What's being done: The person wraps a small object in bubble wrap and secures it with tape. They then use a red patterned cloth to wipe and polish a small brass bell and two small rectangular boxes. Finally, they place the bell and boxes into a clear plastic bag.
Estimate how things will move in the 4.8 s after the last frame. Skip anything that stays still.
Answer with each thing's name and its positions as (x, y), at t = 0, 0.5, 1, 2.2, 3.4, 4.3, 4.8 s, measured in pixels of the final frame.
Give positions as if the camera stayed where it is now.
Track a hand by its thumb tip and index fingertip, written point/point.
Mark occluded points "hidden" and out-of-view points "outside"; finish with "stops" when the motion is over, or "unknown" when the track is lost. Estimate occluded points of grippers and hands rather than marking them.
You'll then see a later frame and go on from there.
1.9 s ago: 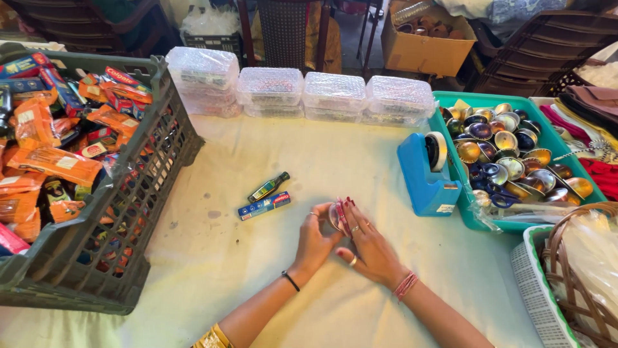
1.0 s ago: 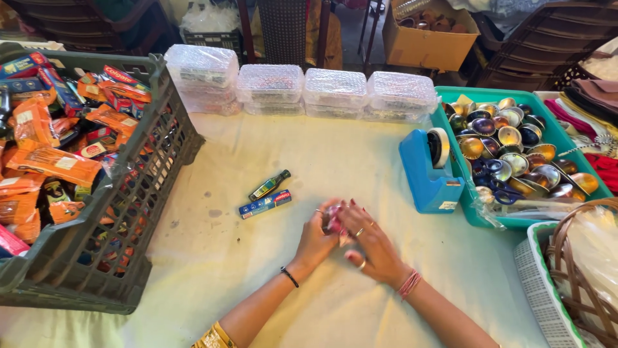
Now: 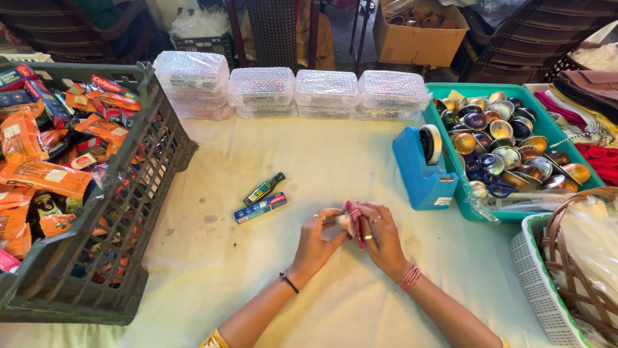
small brass bell-shaped bowl: (343, 223) (343, 224) (343, 225) (328, 225) (341, 224) (335, 217) (332, 216)
red patterned cloth: (354, 221) (339, 231) (358, 222) (344, 218) (351, 220) (352, 223) (343, 210)
left hand: (347, 233)/(343, 213) (340, 232)/(340, 215) (346, 234)/(342, 215) (342, 227)/(337, 202) (349, 233)/(343, 218) (341, 228)/(338, 207) (338, 230)/(340, 212)
right hand: (364, 220)/(358, 206) (349, 234)/(346, 219) (362, 227)/(359, 212) (356, 227)/(352, 204) (361, 219)/(352, 215) (357, 225)/(357, 216) (351, 233)/(345, 210)

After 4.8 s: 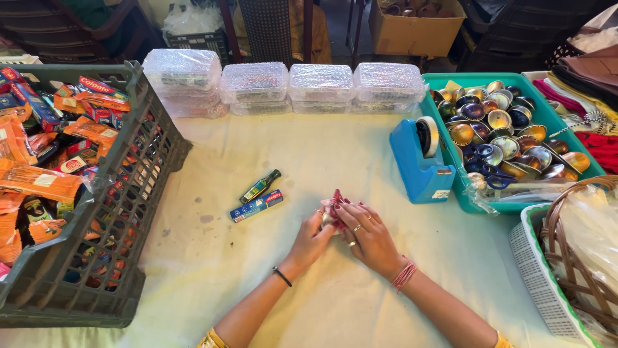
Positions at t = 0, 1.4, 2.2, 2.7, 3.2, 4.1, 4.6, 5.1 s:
small brass bell-shaped bowl: (328, 213) hidden (328, 214) (318, 214) (307, 214) (316, 203) (307, 213) (330, 221)
red patterned cloth: (338, 207) (325, 217) (334, 205) (325, 214) (329, 205) (330, 208) (326, 213) (336, 210)
left hand: (334, 227)/(336, 208) (334, 226)/(330, 210) (338, 232)/(328, 206) (330, 224)/(323, 202) (337, 229)/(328, 203) (327, 216)/(317, 196) (331, 223)/(323, 206) (340, 233)/(330, 205)
right hand: (346, 230)/(339, 207) (327, 264)/(322, 222) (332, 241)/(338, 200) (327, 267)/(322, 220) (328, 259)/(327, 212) (330, 248)/(332, 208) (325, 268)/(319, 225) (343, 234)/(336, 207)

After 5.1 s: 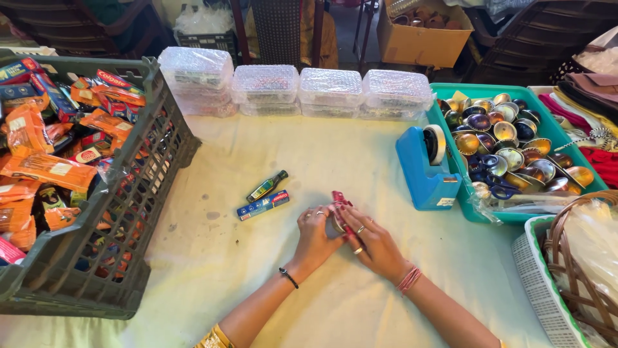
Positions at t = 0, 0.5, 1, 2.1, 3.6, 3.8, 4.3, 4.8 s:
small brass bell-shaped bowl: (335, 223) (343, 215) hidden hidden (351, 229) (352, 231) (350, 223) (337, 208)
red patterned cloth: (343, 213) (356, 213) (337, 211) (361, 226) (365, 220) (366, 218) (366, 219) (346, 213)
left hand: (345, 236)/(336, 207) (351, 230)/(339, 205) (342, 231)/(341, 221) (351, 242)/(357, 211) (345, 219)/(348, 225) (353, 228)/(346, 213) (355, 236)/(351, 208) (342, 217)/(340, 207)
right hand: (349, 236)/(343, 210) (366, 226)/(359, 206) (349, 253)/(333, 228) (364, 221)/(362, 214) (363, 218)/(357, 213) (363, 217)/(357, 214) (366, 216)/(360, 215) (351, 233)/(349, 210)

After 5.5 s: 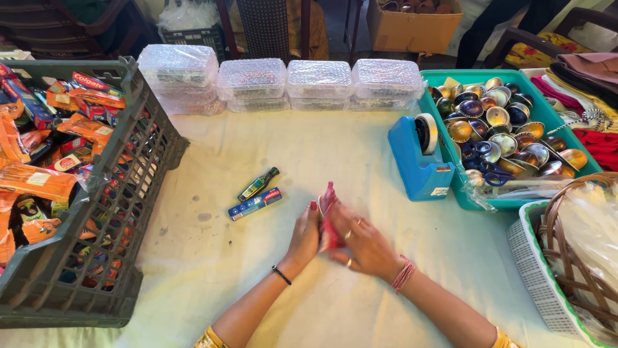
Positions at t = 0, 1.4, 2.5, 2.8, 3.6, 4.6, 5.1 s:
small brass bell-shaped bowl: (322, 206) (316, 201) (209, 198) stops
red patterned cloth: (328, 217) (323, 218) (335, 211) (356, 200) (349, 201) (334, 206) (348, 206)
blue and red toothpaste box: (254, 203) (254, 203) (259, 202) (320, 210) (331, 222) (325, 223) (323, 221)
left hand: (316, 206)/(330, 216) (307, 197)/(325, 207) (263, 214)/(238, 203) (320, 229)/(303, 219) (329, 236)/(327, 217) (327, 231)/(325, 215) (324, 230)/(319, 203)
right hand: (328, 256)/(332, 208) (322, 263)/(325, 211) (348, 224)/(340, 210) (369, 206)/(363, 188) (362, 226)/(351, 198) (349, 232)/(341, 206) (356, 223)/(347, 210)

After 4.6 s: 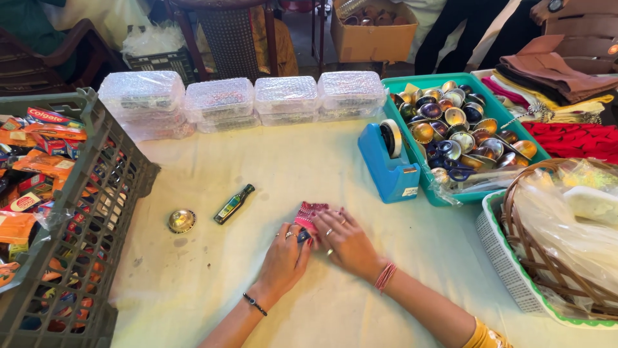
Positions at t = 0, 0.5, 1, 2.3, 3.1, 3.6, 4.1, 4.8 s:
red patterned cloth: (310, 217) (323, 215) (324, 216) (301, 223) (303, 225) (298, 231) (305, 219) (318, 210)
blue and red toothpaste box: (303, 234) (301, 233) (303, 234) (312, 222) (318, 226) (316, 225) (311, 225) (304, 230)
left hand: (305, 242)/(302, 226) (302, 241)/(294, 215) (308, 243)/(306, 225) (299, 240)/(298, 228) (305, 241)/(297, 225) (301, 240)/(290, 218) (303, 238)/(299, 228) (303, 240)/(294, 220)
right hand: (327, 240)/(316, 217) (333, 231)/(322, 219) (341, 229)/(325, 213) (325, 251)/(305, 227) (316, 250)/(304, 232) (324, 250)/(305, 236) (329, 244)/(311, 228) (339, 229)/(328, 213)

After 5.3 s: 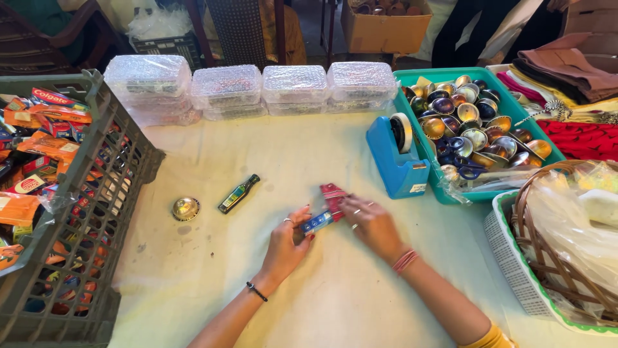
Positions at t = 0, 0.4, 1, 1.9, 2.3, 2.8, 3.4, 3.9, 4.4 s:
red patterned cloth: (334, 198) (319, 209) (325, 212) (311, 225) (313, 223) (313, 224) (334, 196) stops
blue and red toothpaste box: (318, 221) (314, 230) (297, 217) (323, 220) (324, 218) (328, 220) (320, 221) (317, 218) (322, 222)
left hand: (312, 234)/(304, 206) (317, 235)/(308, 203) (296, 220)/(279, 203) (313, 243)/(294, 196) (311, 241)/(295, 192) (319, 241)/(309, 204) (317, 234)/(312, 214) (316, 226)/(309, 212) (319, 232)/(314, 217)
right hand: (356, 221)/(341, 205) (335, 224)/(330, 212) (334, 224)/(326, 211) (327, 247)/(309, 234) (325, 245)/(316, 236) (328, 249)/(313, 239) (347, 218)/(339, 207) (347, 214)/(344, 205) (351, 227)/(338, 208)

